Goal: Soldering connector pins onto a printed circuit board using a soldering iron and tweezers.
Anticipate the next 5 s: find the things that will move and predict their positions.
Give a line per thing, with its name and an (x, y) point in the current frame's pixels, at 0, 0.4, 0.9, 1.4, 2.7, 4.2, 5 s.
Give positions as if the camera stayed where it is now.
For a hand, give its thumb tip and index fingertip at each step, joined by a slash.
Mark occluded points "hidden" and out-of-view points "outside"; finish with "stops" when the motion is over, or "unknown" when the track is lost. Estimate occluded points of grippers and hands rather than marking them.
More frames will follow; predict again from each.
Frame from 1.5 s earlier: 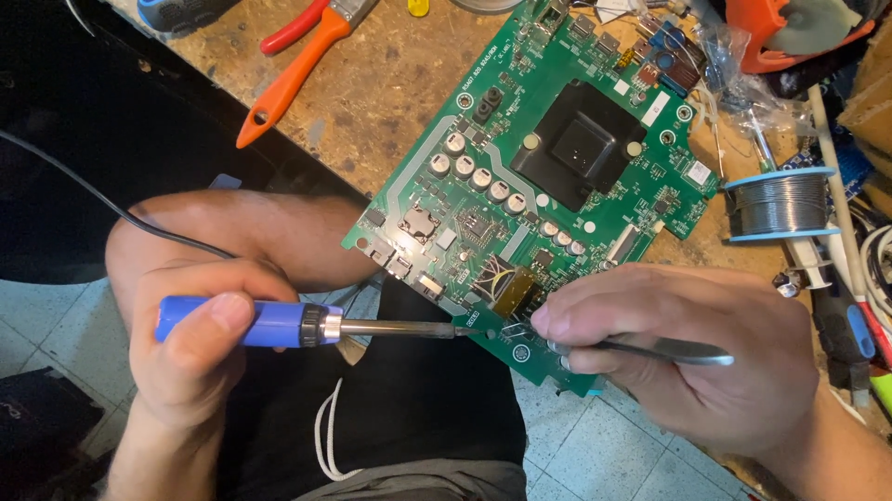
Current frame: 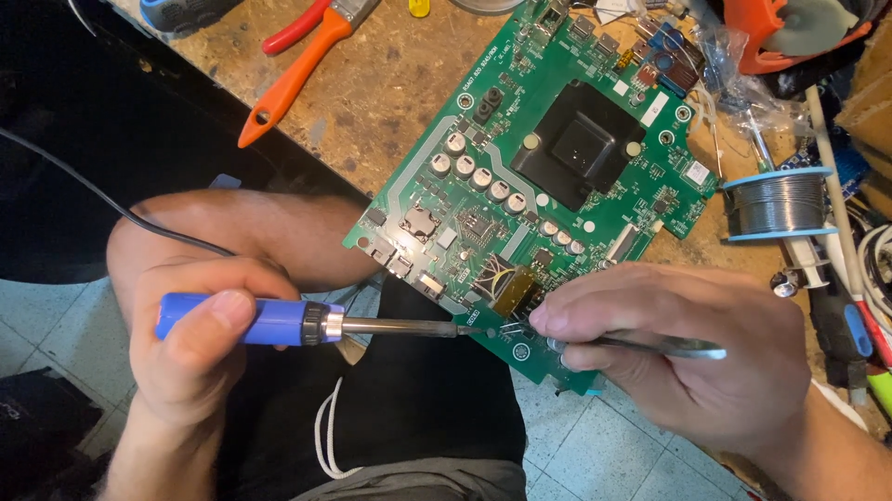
blue-handled soldering iron: (314, 323) (311, 322) (312, 323) (310, 324) (312, 322) (310, 322) (345, 339)
metal tweezers: (630, 341) (629, 342) (629, 350) (649, 359) (639, 350) stops
left hand: (245, 304)/(292, 316) (244, 306)/(294, 316) (244, 304)/(293, 317) (241, 305)/(291, 319) (244, 303)/(292, 314) (242, 303)/(293, 316) (292, 321)/(315, 341)

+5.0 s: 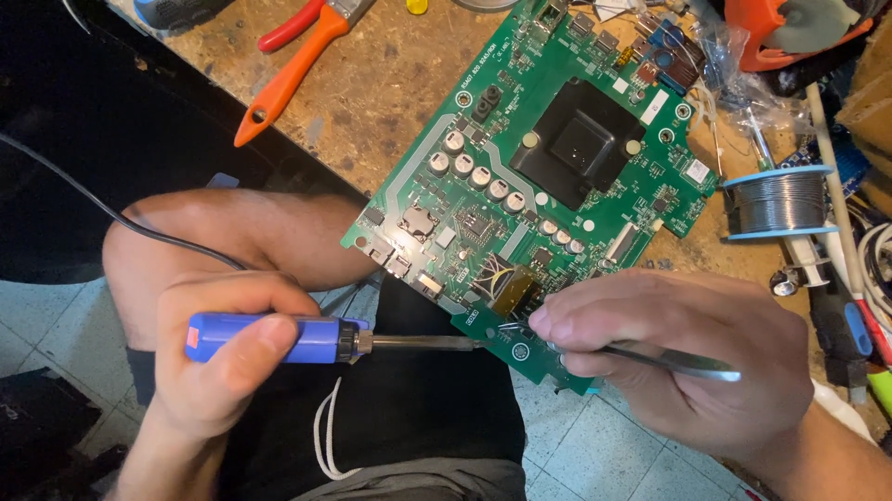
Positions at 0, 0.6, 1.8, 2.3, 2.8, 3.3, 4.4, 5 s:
blue-handled soldering iron: (344, 341) (340, 338) (319, 343) (322, 339) (154, 401) (91, 356) (82, 395) (77, 436)
metal tweezers: (638, 352) (640, 352) (731, 386) (772, 387) stops
blue spool of solder wire: (778, 203) (778, 203) (778, 203) (778, 203) outside outside (340, 466) (311, 383)
left hand: (290, 323)/(314, 342) (280, 322)/(310, 336) (252, 326)/(291, 336) (253, 328)/(293, 333) outside/(186, 425) (121, 489)/(142, 358) (130, 444)/(66, 425) (140, 484)/(66, 458)
right hand: (559, 364)/(558, 325) (562, 363)/(561, 325) (757, 413)/(743, 378) (807, 328)/(852, 251) outside outside (359, 416)/(291, 436) (260, 425)/(355, 385)

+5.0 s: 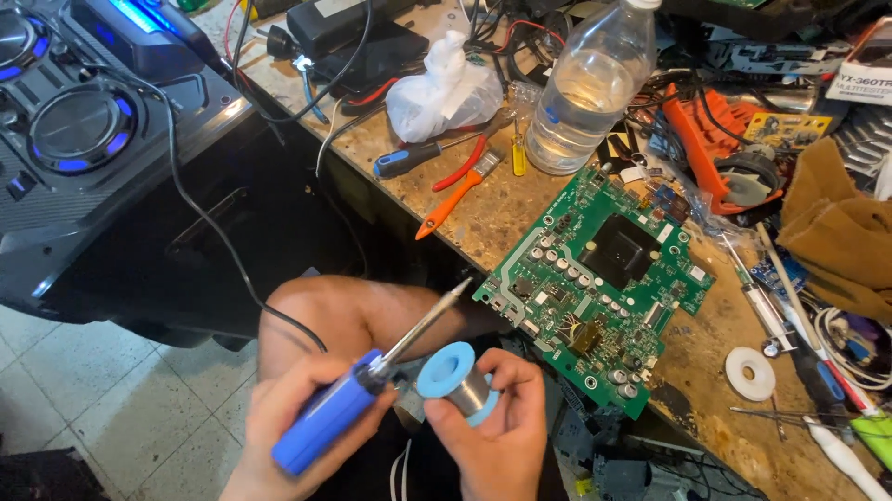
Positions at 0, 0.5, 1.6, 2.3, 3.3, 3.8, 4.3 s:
blue-handled soldering iron: (371, 373) (399, 359) (438, 381) (424, 405) (503, 416) (526, 393) (522, 391)
blue spool of solder wire: (459, 385) (410, 417) (569, 468) (470, 438) (730, 410) hidden hidden
left hand: (395, 410)/(369, 382) (396, 407)/(382, 374) (436, 418)/(421, 393) (427, 438)/(407, 421) (486, 410)/(467, 418) (525, 411)/(492, 398) (516, 410)/(487, 395)
right hand: (434, 404)/(496, 382) (413, 396)/(403, 388) (603, 424)/(590, 425) (450, 424)/(491, 439) (650, 376)/(652, 382) (619, 360)/(622, 358) (603, 360)/(608, 358)

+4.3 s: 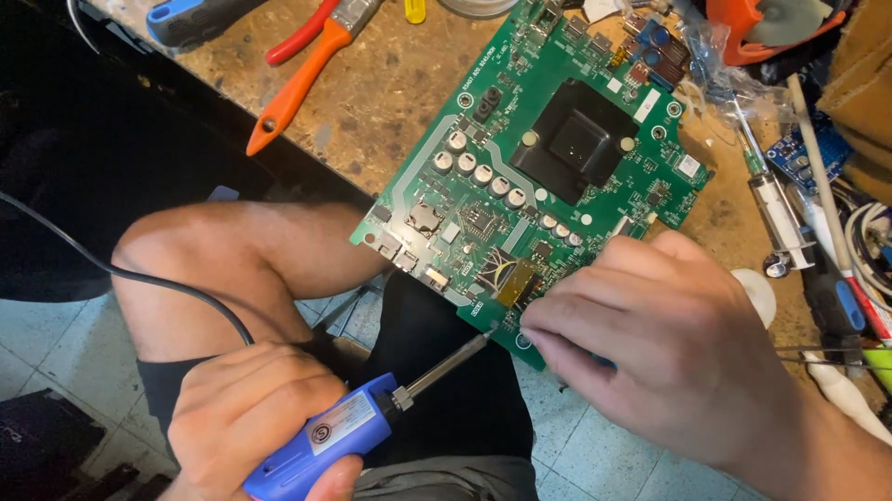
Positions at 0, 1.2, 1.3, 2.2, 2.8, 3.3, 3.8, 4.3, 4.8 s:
blue-handled soldering iron: (389, 404) (325, 478) (297, 466) (310, 499) (364, 417) (383, 386) (388, 385) stops
blue spool of solder wire: hidden (471, 423) (460, 444) (557, 422) (645, 402) (623, 367) (610, 367) stops
left hand: (357, 459)/(345, 407) outside/(313, 448) outside/(297, 448) outside/(298, 476) (316, 480)/(321, 414) (345, 424)/(345, 389) (351, 425)/(349, 384) stops
right hand: (526, 327)/(532, 327) (410, 434)/(415, 415) (398, 456)/(402, 443) (386, 473)/(380, 466) (555, 370)/(559, 368) (550, 328)/(557, 335) (555, 327)/(560, 345) (551, 322)/(560, 342) (549, 321)/(559, 342)

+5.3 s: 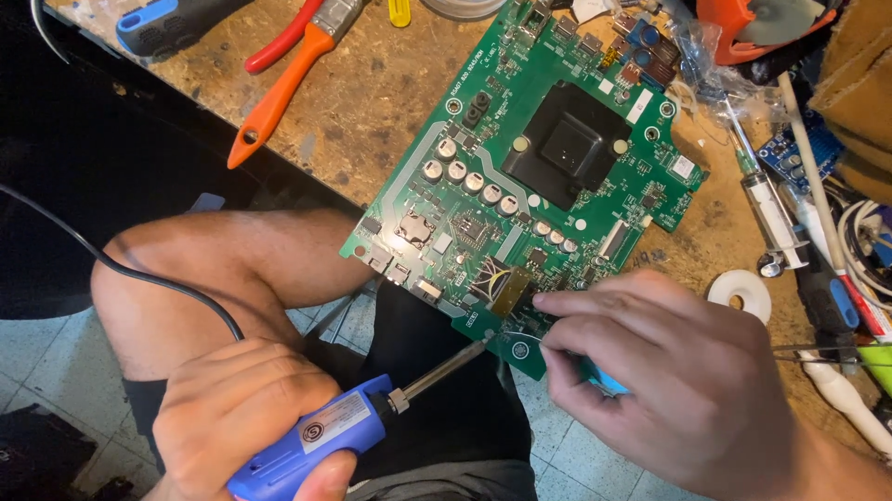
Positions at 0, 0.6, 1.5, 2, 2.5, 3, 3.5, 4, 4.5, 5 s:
left hand: (349, 458)/(341, 410) (371, 476)/(348, 413) (354, 457)/(341, 416) (364, 469)/(341, 407) stops

